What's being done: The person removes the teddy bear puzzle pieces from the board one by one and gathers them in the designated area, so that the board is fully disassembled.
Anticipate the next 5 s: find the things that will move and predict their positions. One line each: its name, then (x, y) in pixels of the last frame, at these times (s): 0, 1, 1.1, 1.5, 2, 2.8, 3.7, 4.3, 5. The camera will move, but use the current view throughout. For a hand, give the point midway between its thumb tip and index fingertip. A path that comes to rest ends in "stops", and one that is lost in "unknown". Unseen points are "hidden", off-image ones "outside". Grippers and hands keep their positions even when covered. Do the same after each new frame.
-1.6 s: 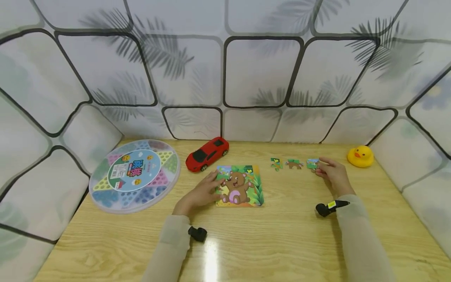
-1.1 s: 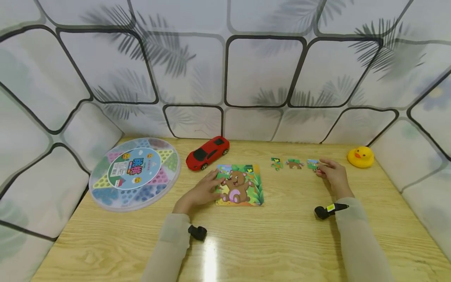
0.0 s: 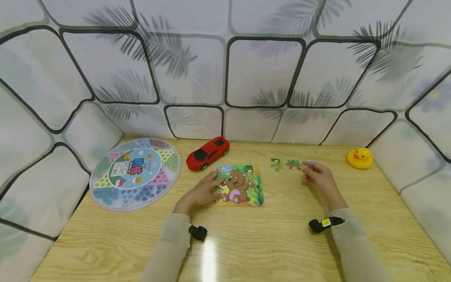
left hand: (224, 186) (225, 186) (225, 186) (225, 187) (229, 189) (233, 192) stops
right hand: (301, 165) (261, 178) (258, 180) stops

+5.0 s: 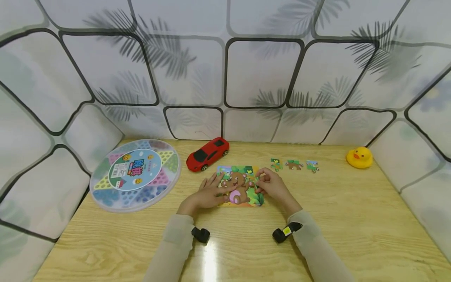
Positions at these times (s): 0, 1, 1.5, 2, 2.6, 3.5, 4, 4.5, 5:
edge puzzle piece with bear paw and green leaves: (251, 181) (251, 182) (252, 182) (274, 180) (304, 172) (328, 167) stops
right hand: (255, 180) (254, 178) (257, 179) (278, 174) (307, 166) (333, 165) stops

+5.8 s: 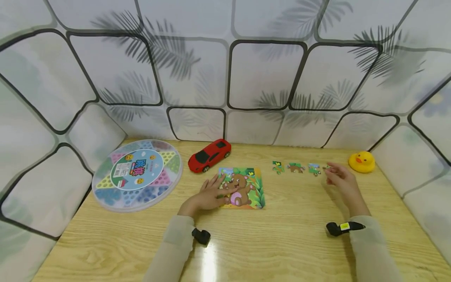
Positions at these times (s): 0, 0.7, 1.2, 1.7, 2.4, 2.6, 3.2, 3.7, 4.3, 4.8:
right hand: (325, 168) (293, 167) (257, 176) (247, 181) (244, 185) (244, 185) (244, 185) (243, 185) (246, 181) (247, 180)

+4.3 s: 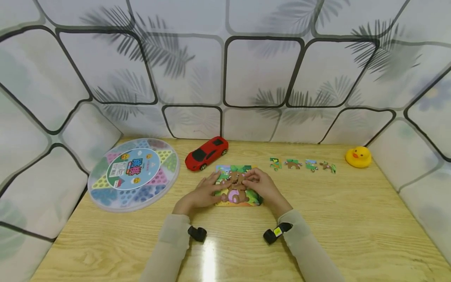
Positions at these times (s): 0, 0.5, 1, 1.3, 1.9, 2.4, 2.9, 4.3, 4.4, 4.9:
brown four-tabbed puzzle piece: (238, 181) (239, 182) (239, 182) (239, 182) (245, 181) (270, 179) (284, 178) stops
right hand: (243, 179) (244, 178) (244, 178) (245, 177) (251, 176) (276, 173) (290, 172) stops

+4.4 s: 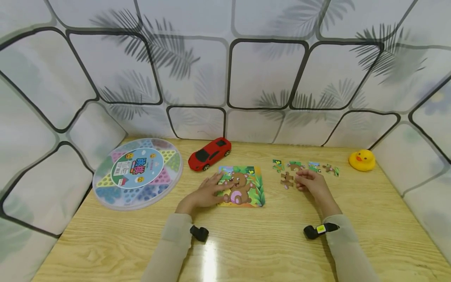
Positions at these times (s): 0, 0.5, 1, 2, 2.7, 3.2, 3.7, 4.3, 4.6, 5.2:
right hand: (296, 175) (293, 175) (271, 176) (238, 182) (235, 185) stops

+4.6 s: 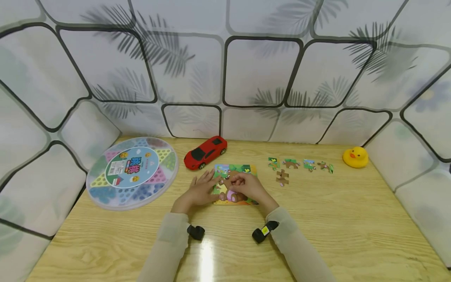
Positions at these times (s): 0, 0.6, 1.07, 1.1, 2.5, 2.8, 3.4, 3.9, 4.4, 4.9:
green and brown edge puzzle piece: (223, 179) (223, 180) (223, 181) (223, 181) (224, 180) (224, 180) (224, 181) (224, 181) (225, 181) (240, 179)
right hand: (230, 184) (231, 184) (231, 182) (231, 182) (231, 181) (231, 181) (232, 180) (232, 179) (234, 178) (248, 175)

